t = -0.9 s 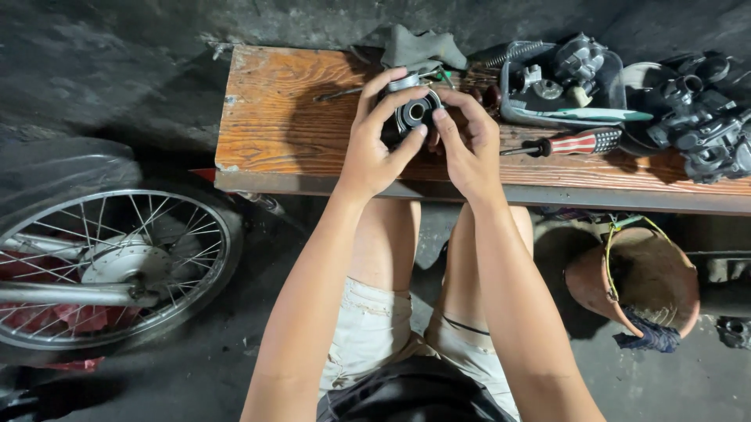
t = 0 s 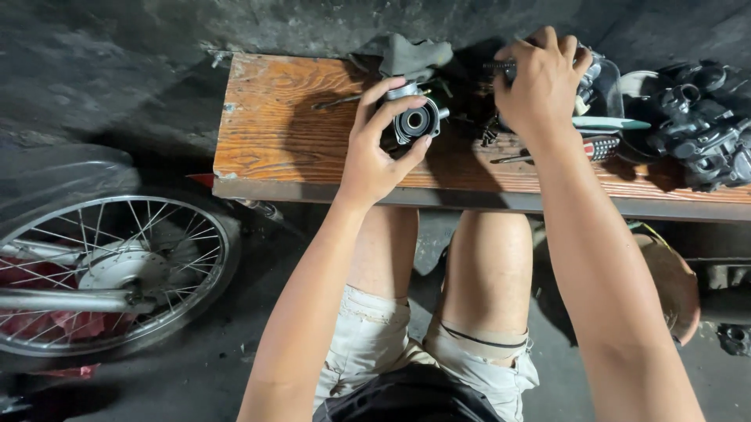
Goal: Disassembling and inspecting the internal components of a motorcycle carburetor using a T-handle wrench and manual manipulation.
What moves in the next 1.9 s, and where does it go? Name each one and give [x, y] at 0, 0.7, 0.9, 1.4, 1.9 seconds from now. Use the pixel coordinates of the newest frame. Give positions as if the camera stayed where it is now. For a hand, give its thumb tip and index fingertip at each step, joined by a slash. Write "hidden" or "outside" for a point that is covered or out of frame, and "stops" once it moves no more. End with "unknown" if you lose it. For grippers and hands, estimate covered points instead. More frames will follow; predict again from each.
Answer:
long metal coil spring: [502, 66] [440, 134] [432, 132] [426, 132] [418, 127]
right hand: [502, 75]/[501, 57] [423, 127]/[427, 117] [416, 126]/[420, 116] stops

